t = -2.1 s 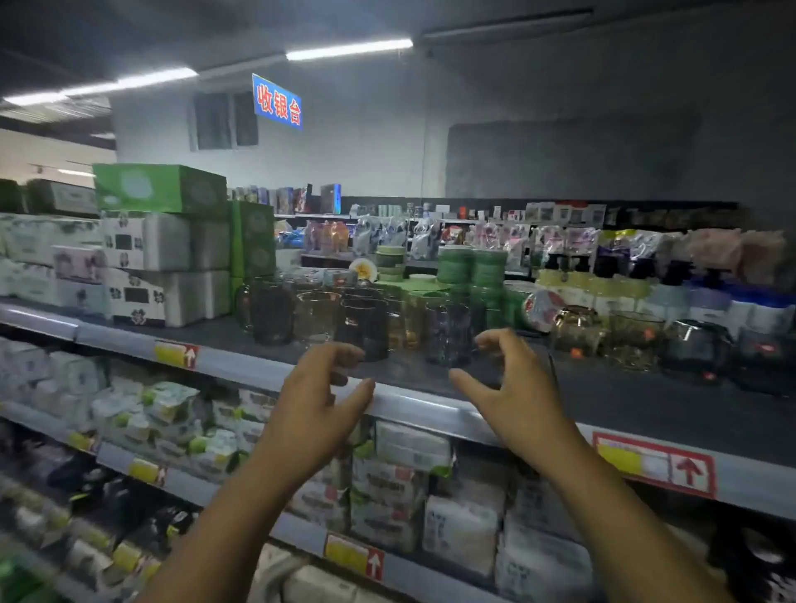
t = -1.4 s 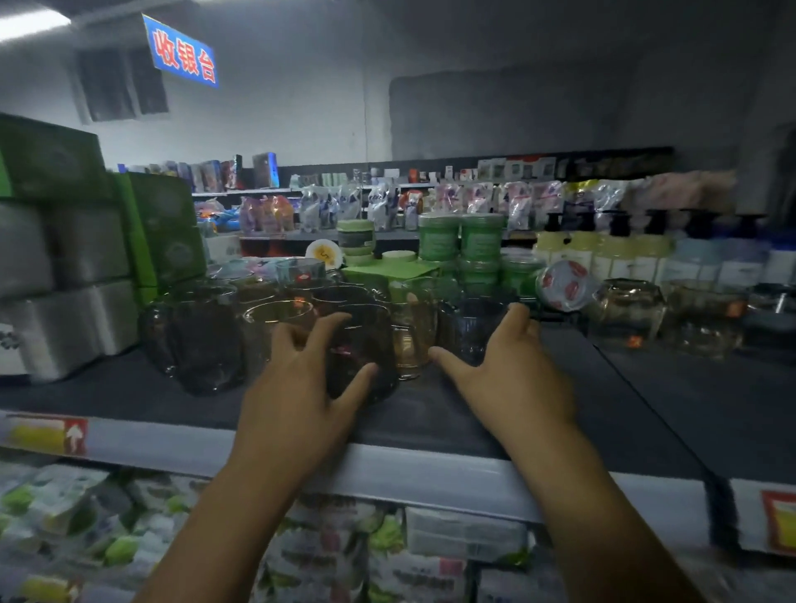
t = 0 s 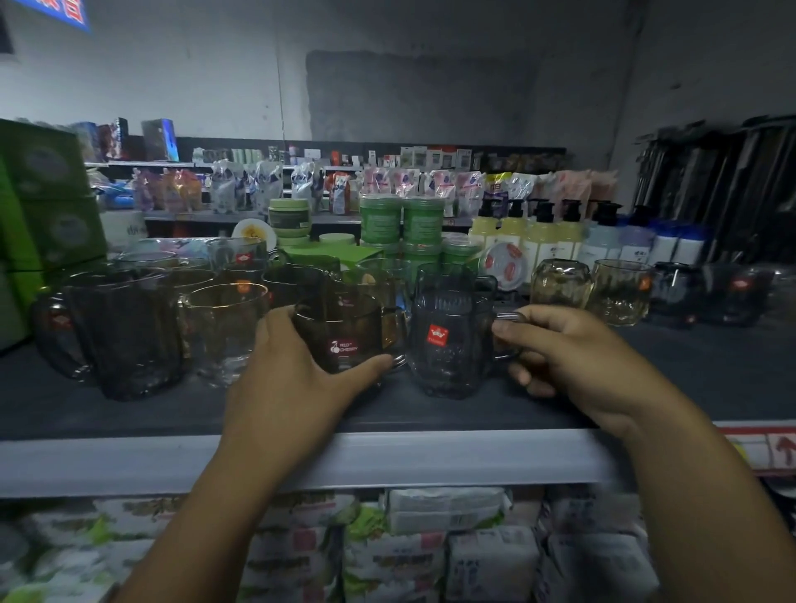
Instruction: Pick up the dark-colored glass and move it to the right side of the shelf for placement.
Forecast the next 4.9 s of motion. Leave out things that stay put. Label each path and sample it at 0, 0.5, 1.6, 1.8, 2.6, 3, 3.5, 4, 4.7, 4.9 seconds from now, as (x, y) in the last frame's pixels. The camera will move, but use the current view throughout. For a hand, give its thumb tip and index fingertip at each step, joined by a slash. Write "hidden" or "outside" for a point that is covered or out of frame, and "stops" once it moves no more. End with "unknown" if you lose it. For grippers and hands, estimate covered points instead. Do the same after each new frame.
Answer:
dark brown glass mug with cherry logo: (338, 342) (331, 323) outside outside outside outside outside outside outside outside
blue-grey ribbed glass mug: (450, 342) (482, 335) outside outside outside outside outside outside outside outside
left hand: (396, 358)/(319, 317) (385, 341)/(316, 274) outside outside outside outside outside outside outside outside
right hand: (493, 323)/(498, 338) (535, 300)/(564, 327) outside outside outside outside outside outside outside outside

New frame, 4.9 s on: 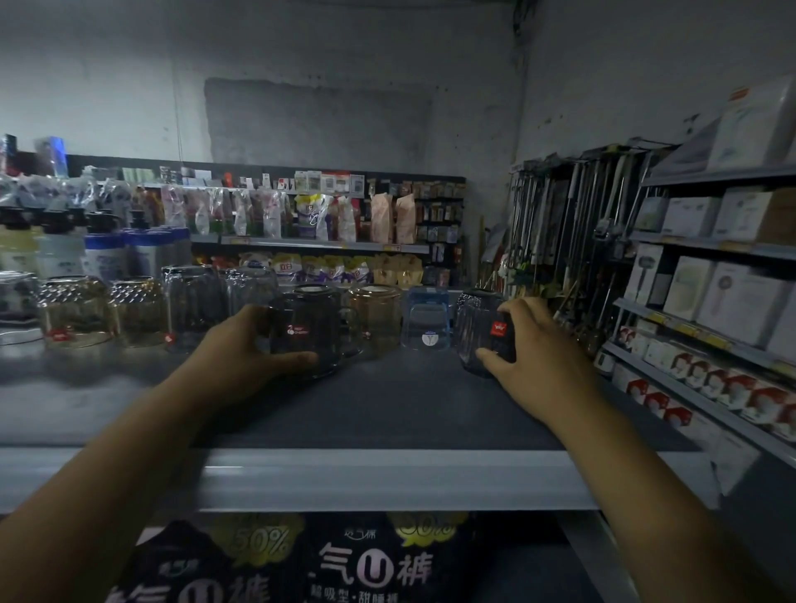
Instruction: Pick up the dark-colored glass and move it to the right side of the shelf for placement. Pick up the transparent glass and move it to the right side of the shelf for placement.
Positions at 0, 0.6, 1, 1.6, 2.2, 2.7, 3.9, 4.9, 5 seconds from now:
blue-grey ribbed glass mug: (486, 338) (471, 333) stops
left hand: (314, 363)/(279, 318) (242, 346)/(242, 327) outside outside outside outside outside outside outside
right hand: (477, 348)/(501, 313) (432, 339)/(449, 303) outside/(14, 350) outside outside outside outside outside outside

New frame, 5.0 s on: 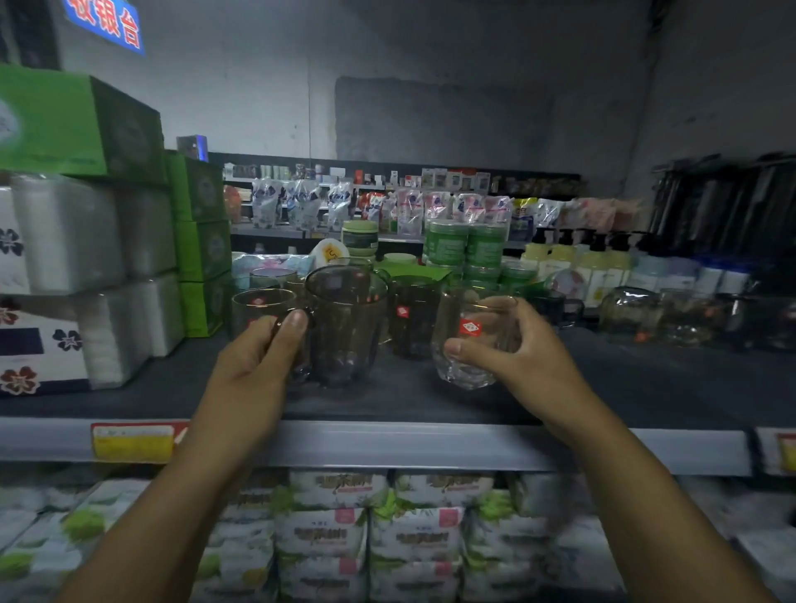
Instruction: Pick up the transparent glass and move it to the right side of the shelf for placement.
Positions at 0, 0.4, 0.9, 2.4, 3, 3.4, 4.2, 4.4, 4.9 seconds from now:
tall smoky glass mug: (345, 324) (695, 370) outside outside outside outside outside outside outside
clear faceted glass mug: (474, 338) (787, 394) outside outside outside outside outside stops
left hand: (296, 307)/(290, 356) (642, 358)/(660, 408) outside outside outside outside outside outside outside
right hand: (450, 345)/(474, 303) outside/(789, 358) outside outside outside outside outside outside outside

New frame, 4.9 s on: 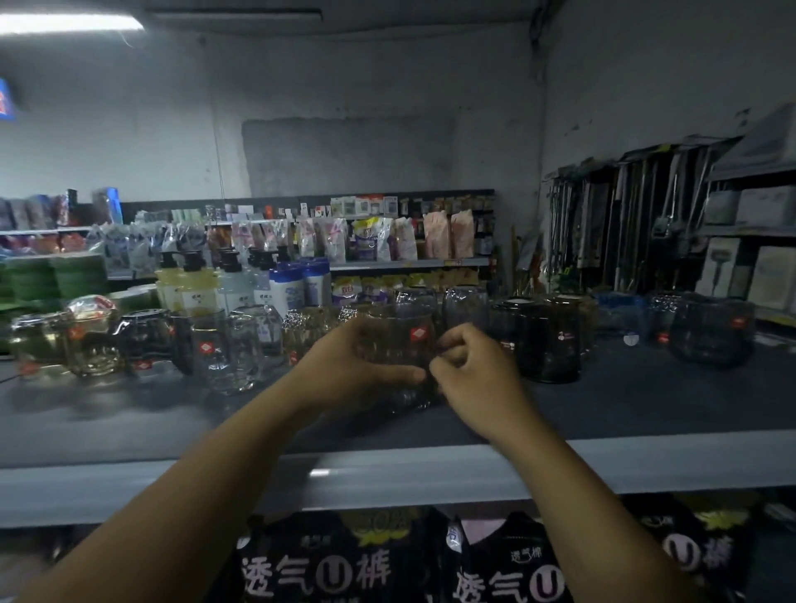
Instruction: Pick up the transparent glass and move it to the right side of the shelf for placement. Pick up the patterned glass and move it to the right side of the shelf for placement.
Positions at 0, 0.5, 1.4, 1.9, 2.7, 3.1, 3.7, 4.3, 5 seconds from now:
tall smoky glass mug: (402, 352) (418, 343) (423, 338) (423, 336) hidden hidden hidden hidden hidden
left hand: (428, 379)/(407, 340) (400, 377)/(405, 333) (401, 375)/(403, 331) (402, 379)/(410, 342) outside outside outside outside outside
right hand: (434, 361)/(436, 347) (442, 364)/(437, 335) (432, 360)/(454, 322) (426, 369)/(427, 348) outside outside outside outside outside

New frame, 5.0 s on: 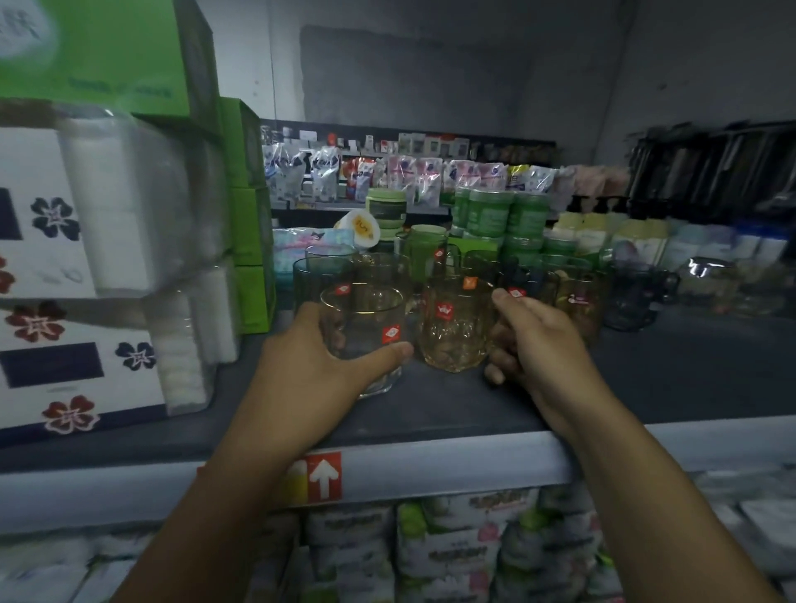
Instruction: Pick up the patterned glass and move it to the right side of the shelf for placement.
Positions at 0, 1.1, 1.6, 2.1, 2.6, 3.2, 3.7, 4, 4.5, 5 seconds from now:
clear gold-rimmed glass: (363, 338) outside outside outside outside outside outside outside outside outside
amber patterned glass mug with crown sticker: (454, 326) outside outside outside outside outside outside outside outside outside
left hand: (406, 342)/(350, 333) outside outside outside outside outside outside outside outside outside
right hand: (493, 290)/(505, 321) outside outside outside outside outside outside outside outside outside

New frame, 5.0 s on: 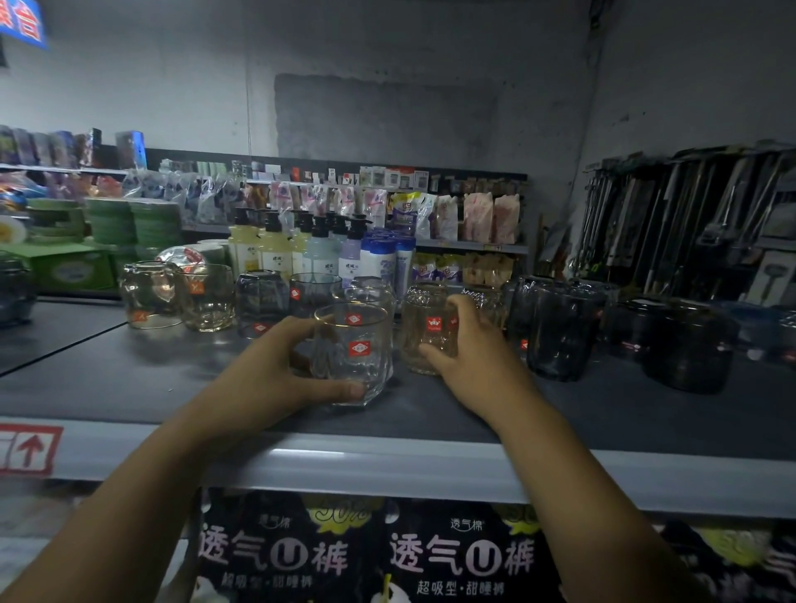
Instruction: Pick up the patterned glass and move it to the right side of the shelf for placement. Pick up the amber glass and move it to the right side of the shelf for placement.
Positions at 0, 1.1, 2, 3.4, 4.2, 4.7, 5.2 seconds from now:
left hand: (362, 393)/(348, 333) outside outside outside outside outside outside
right hand: (420, 345)/(449, 294) outside outside outside outside outside outside

